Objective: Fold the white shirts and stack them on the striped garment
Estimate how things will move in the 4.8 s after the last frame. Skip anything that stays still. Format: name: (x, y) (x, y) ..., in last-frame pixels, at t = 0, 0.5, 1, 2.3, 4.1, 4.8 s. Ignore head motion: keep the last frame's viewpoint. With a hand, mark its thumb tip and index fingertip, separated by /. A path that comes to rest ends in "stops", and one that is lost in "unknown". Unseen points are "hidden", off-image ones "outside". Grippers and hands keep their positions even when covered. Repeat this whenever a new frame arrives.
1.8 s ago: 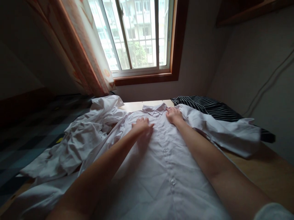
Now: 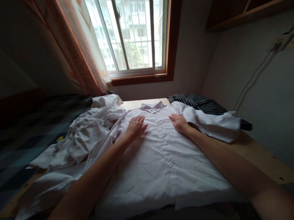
left hand: (146, 125)/(146, 117) (157, 143)/(158, 128) (149, 131)/(148, 123) (134, 124)/(136, 120) unknown
right hand: (173, 120)/(169, 117) (173, 120)/(169, 117) (172, 120)/(168, 117) (168, 124)/(168, 119) stops

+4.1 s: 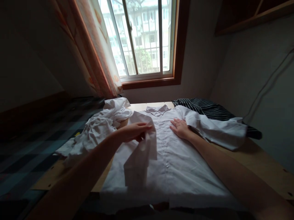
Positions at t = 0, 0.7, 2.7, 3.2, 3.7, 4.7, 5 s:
right hand: (170, 127)/(170, 122) (171, 127)/(169, 122) (171, 143)/(170, 142) (172, 133)/(174, 133) (174, 134)/(179, 136) (190, 138)/(179, 126) (186, 138)/(184, 128)

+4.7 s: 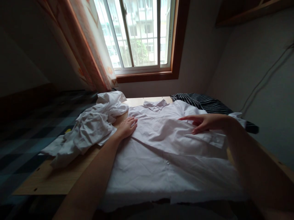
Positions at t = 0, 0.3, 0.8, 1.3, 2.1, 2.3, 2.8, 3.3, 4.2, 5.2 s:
left hand: (137, 124)/(137, 120) (137, 124)/(137, 120) (134, 123)/(133, 118) (122, 127)/(124, 126) (128, 127)/(127, 122) (125, 125)/(126, 121) (121, 125)/(122, 123) stops
right hand: (192, 134)/(179, 121) (186, 134)/(183, 124) (159, 139)/(156, 130) (159, 135)/(157, 128) (159, 135)/(158, 128) (160, 135)/(157, 128) (162, 133)/(160, 125) (167, 126)/(171, 127) (183, 139)/(188, 136) (201, 147)/(194, 142)

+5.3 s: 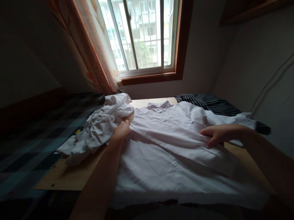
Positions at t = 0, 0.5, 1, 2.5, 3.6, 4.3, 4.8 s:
left hand: (128, 127)/(129, 125) (130, 128)/(129, 127) (126, 131)/(129, 132) (147, 127)/(143, 120) (145, 126)/(143, 120) (153, 126)/(148, 119) (147, 116)/(140, 112)
right hand: (208, 149)/(200, 143) (199, 149)/(198, 144) (172, 133)/(176, 132) (172, 153)/(168, 151) (166, 151)/(169, 154) (164, 148)/(161, 136) (164, 147)/(162, 136)

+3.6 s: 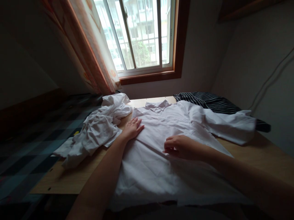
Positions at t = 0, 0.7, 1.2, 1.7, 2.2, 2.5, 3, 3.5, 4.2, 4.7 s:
left hand: (143, 126)/(141, 120) (152, 126)/(146, 119) (145, 116)/(138, 112) (143, 113)/(137, 110) (146, 118)/(142, 113) (146, 123)/(143, 118) stops
right hand: (165, 151)/(168, 154) (163, 148)/(160, 136) (163, 148)/(161, 136) (162, 148)/(160, 135) (162, 147)/(160, 135) (162, 147)/(160, 135) (160, 149)/(160, 133) (143, 136)/(145, 126) (154, 142)/(154, 133) (167, 147)/(165, 136)

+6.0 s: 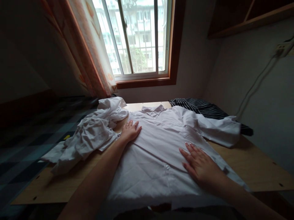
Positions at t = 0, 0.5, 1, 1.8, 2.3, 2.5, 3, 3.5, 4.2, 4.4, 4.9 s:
left hand: (141, 127)/(137, 122) (140, 127)/(137, 122) (136, 126)/(135, 122) (146, 128)/(140, 122) (143, 121)/(134, 117) (142, 119)/(133, 116) (140, 117)/(133, 114) (140, 116)/(134, 113) (140, 116)/(138, 113) (140, 116)/(135, 113) (148, 118)/(144, 115)
right hand: (184, 164)/(180, 151) (148, 141)/(149, 129) (147, 142)/(148, 131) unknown

